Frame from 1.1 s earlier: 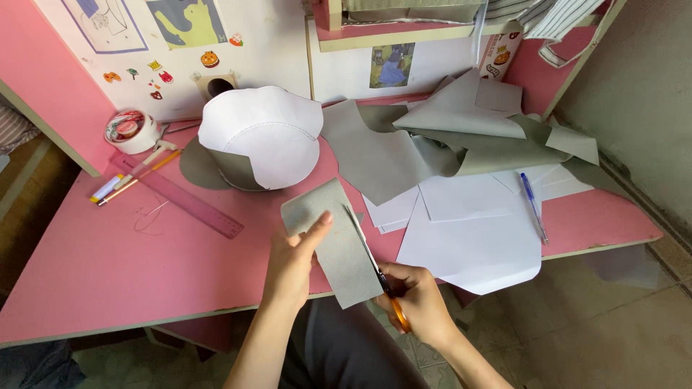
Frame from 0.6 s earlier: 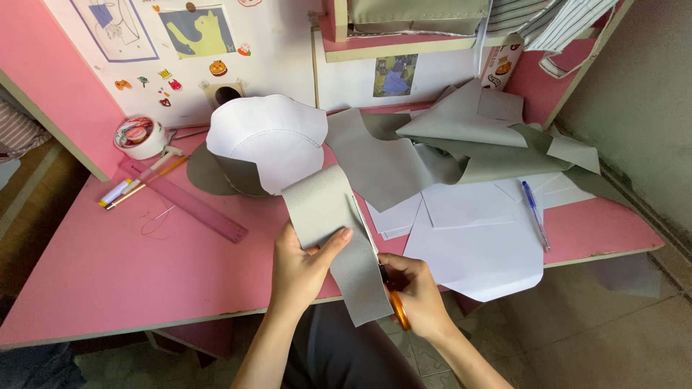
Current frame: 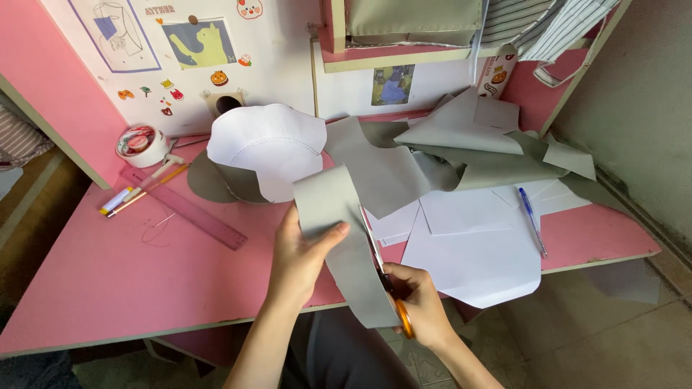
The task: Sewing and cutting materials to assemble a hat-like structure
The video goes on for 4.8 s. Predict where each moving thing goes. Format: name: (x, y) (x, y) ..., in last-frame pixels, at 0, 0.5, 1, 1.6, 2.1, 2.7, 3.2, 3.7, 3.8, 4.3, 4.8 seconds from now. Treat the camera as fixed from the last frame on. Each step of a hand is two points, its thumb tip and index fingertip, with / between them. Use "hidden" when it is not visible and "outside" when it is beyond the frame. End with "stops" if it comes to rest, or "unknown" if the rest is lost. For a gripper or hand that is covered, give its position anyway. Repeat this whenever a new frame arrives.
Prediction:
grey fabric strip: (344, 240) (346, 243) (336, 238) (347, 247) (337, 247) (347, 243) (346, 249) (343, 232) (343, 230) (338, 227) (343, 244)
orange-handled scissors: (385, 278) (385, 269) (382, 272) (381, 265) (374, 264) (384, 256) (378, 259) (384, 259) (386, 256) (382, 258) (380, 259)
left hand: (346, 227)/(332, 200) (352, 231)/(333, 197) (338, 204)/(341, 199) (346, 220)/(333, 205) (329, 198)/(334, 199) (351, 219)/(342, 211) (322, 201)/(327, 197) (353, 221)/(341, 213) (356, 224)/(344, 220) (352, 226)/(341, 212) (348, 212)/(335, 210)
right hand: (369, 291)/(359, 289) (370, 290)/(356, 276) (362, 283)/(371, 292) (363, 283)/(350, 261) (368, 276)/(349, 262) (365, 276)/(355, 261) (366, 280)/(354, 272) (362, 272)/(362, 273) (364, 272)/(362, 269) (361, 274)/(352, 259) (364, 270)/(355, 268)

